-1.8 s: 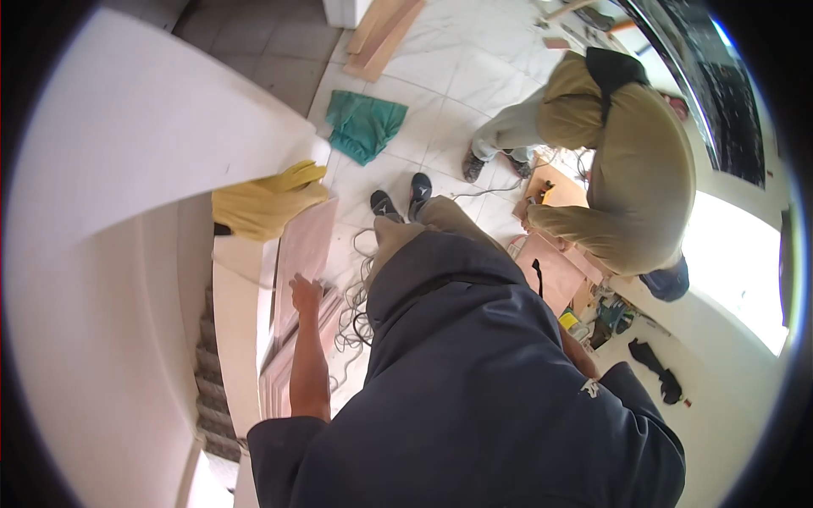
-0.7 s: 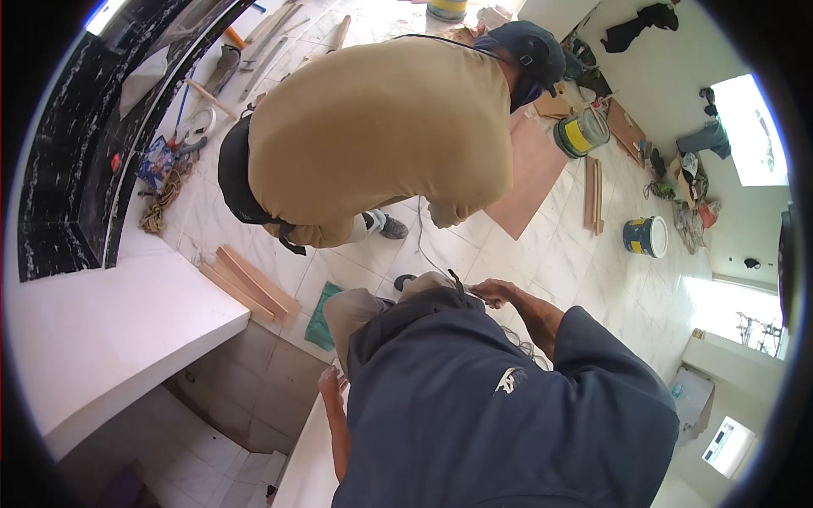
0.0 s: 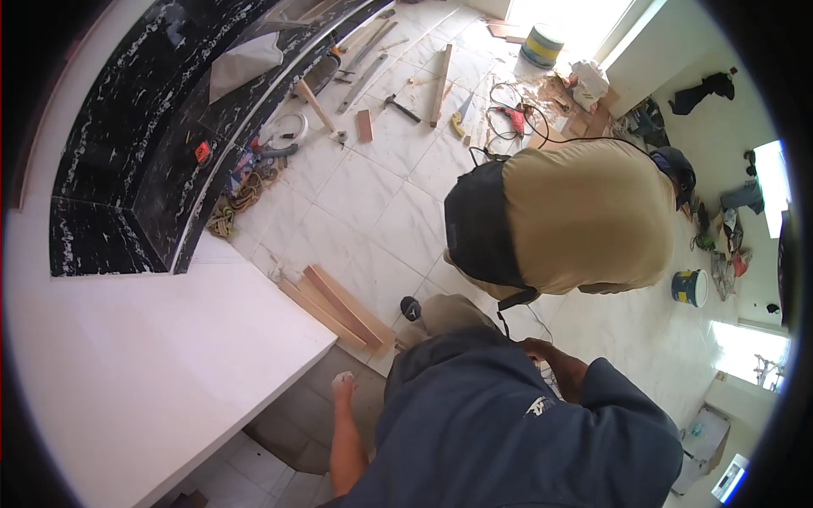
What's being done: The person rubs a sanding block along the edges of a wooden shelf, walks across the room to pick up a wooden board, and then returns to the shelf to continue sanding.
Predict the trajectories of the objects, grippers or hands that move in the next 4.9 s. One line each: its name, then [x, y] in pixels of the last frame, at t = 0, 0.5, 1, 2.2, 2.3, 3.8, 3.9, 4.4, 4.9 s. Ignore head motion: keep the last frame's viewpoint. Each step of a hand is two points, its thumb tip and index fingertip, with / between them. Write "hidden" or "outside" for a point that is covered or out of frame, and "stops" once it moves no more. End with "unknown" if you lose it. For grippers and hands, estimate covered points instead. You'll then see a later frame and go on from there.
whitish sanding block: [546, 373] hidden hidden hidden hidden [581, 12] [578, 17] [573, 43] [552, 26]
left hand: [350, 373]/[350, 370] [303, 286]/[303, 286] [272, 230]/[274, 235] [351, 73]/[350, 79] [357, 68]/[356, 75] outside/[523, 3] [528, 2]/[525, 6] [541, 28]/[530, 30] [527, 20]/[516, 26]
right hand: [511, 351]/[522, 357] [454, 308]/[463, 315] [413, 229]/[419, 238] [429, 156]/[426, 164] [443, 147]/[440, 155] [578, 9]/[579, 14] [576, 15]/[577, 19] [569, 39]/[572, 48] [548, 23]/[554, 30]

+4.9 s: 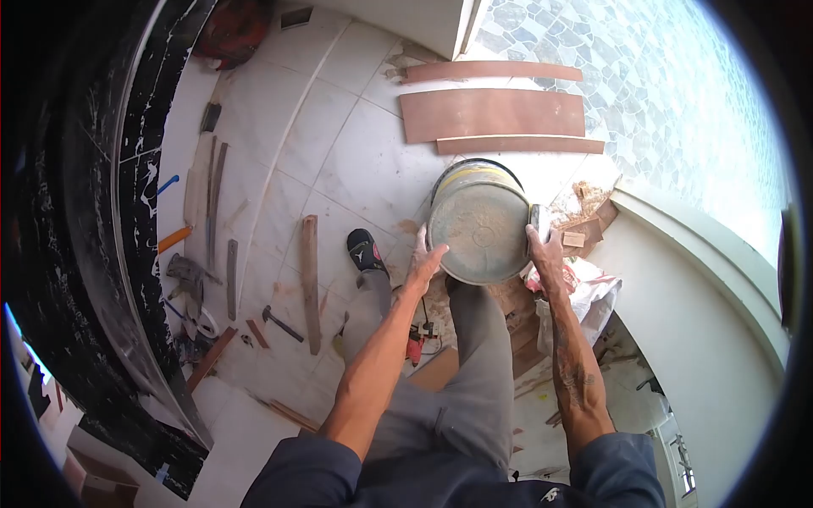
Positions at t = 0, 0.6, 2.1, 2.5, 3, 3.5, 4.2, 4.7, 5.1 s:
whitish sanding block: [540, 222] [379, 158] hidden hidden hidden hidden hidden hidden hidden
dark green paint bucket with yellow band: [479, 225] [348, 186] [254, 174] stops
left hand: [446, 247]/[421, 227] [322, 221]/[310, 216] unknown
right hand: [527, 226]/[542, 232] [367, 172]/[395, 170] unknown

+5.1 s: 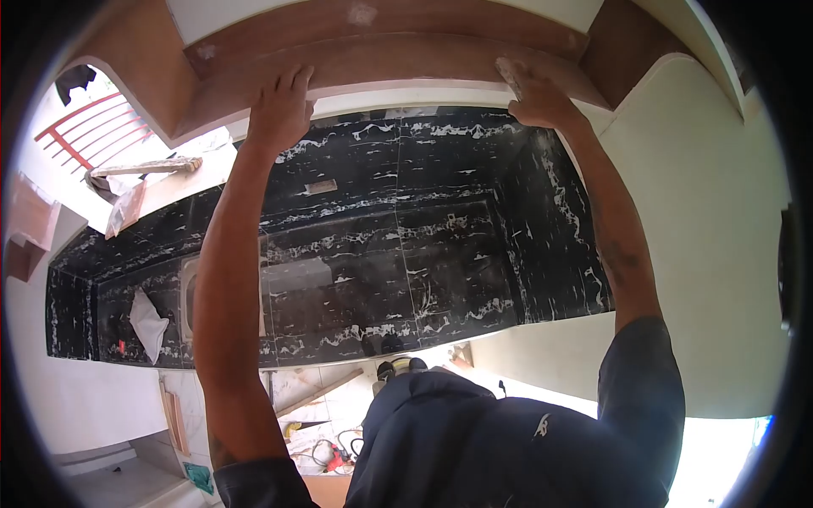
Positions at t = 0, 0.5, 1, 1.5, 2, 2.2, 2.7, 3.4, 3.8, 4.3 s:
whitish sanding block: [509, 75] [497, 78] [522, 73] [533, 77] [527, 75] [480, 79] [480, 80] [507, 79] [478, 83] [512, 148]
right hand: [515, 92]/[507, 63] [499, 109]/[496, 72] [502, 108]/[520, 70] [509, 105]/[532, 73] [511, 103]/[534, 72] [495, 111]/[510, 73] [498, 107]/[497, 68] [491, 108]/[511, 76] [494, 112]/[513, 76] [499, 184]/[528, 150]

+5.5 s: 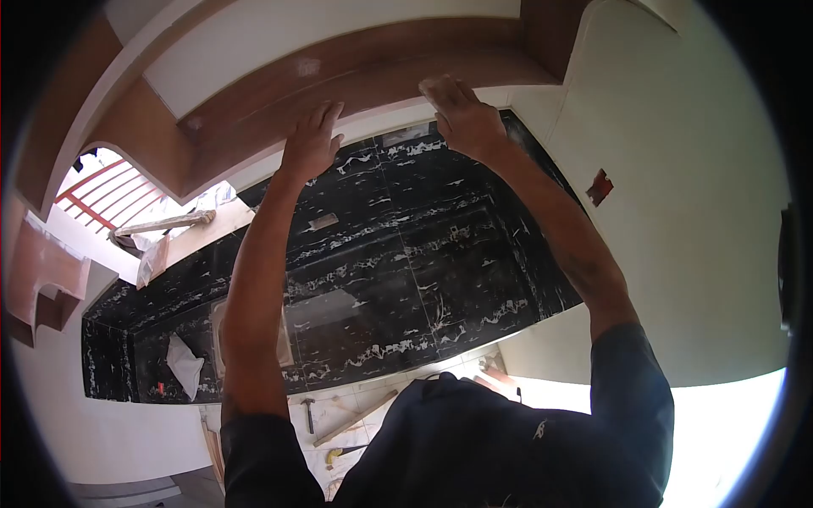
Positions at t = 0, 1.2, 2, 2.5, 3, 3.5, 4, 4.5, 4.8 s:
whitish sanding block: [436, 91] [438, 84] [428, 89] [422, 90] [428, 89] [458, 78] [441, 88] [418, 102] [411, 101]
right hand: [441, 114]/[427, 88] [426, 98]/[422, 83] [431, 94]/[423, 77] [422, 105]/[414, 85] [423, 109]/[428, 81] [435, 107]/[444, 81] [430, 115]/[437, 90] [420, 121]/[424, 94] [420, 126]/[419, 95]

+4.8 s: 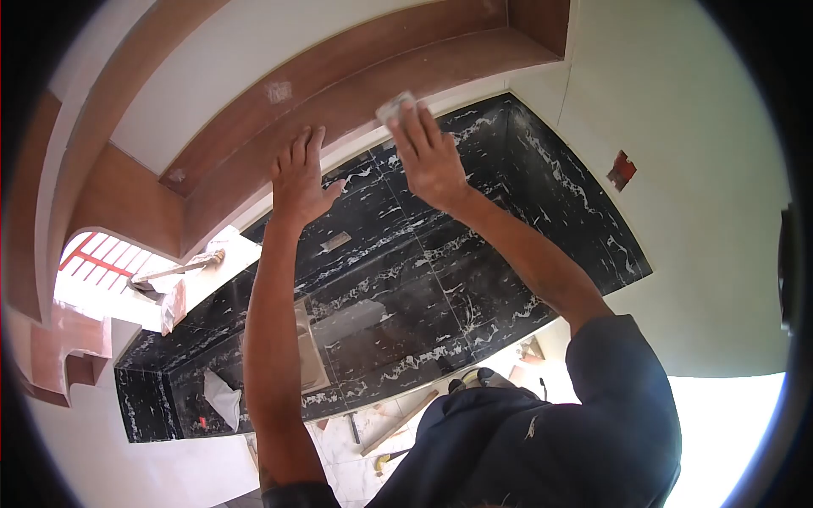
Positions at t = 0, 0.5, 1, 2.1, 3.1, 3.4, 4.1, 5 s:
whitish sanding block: [398, 113] [421, 86] [415, 97] [569, 332] [511, 248] [477, 129] [413, 88] [408, 99]
left hand: [338, 180]/[320, 128] [338, 179]/[320, 128] [338, 180]/[321, 130] [491, 133]/[485, 96] [411, 102]/[406, 99] [332, 154]/[342, 132] [306, 171]/[321, 139] [307, 169]/[324, 140]
right hand: [414, 138]/[406, 104] [419, 131]/[403, 89] [424, 127]/[415, 91] [593, 330]/[572, 319] [517, 260]/[506, 229] [487, 154]/[474, 109] [425, 114]/[403, 86] [428, 121]/[404, 91]

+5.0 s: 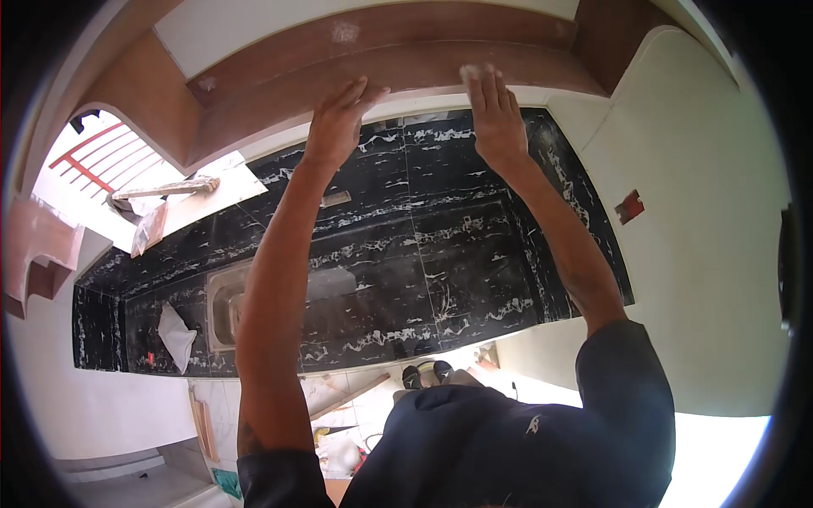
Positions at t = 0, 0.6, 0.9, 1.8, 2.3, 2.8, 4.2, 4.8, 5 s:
whitish sanding block: [476, 80] [483, 83] [503, 75] [497, 267] [547, 335] [538, 319] [502, 291] [493, 277] [485, 206]
left hand: [355, 110]/[385, 88] [355, 110]/[385, 87] [360, 108]/[387, 87] [501, 122]/[509, 86] [464, 117]/[475, 82] [460, 107]/[478, 80] [442, 92]/[428, 74] [293, 122]/[284, 99] [291, 125]/[277, 107]
right hand: [485, 105]/[477, 71] [505, 112]/[487, 74] [499, 106]/[487, 68] [497, 291]/[506, 253] [542, 355]/[553, 326] [540, 340]/[547, 309] [512, 305]/[505, 276] [519, 274]/[494, 255] [522, 204]/[492, 185]

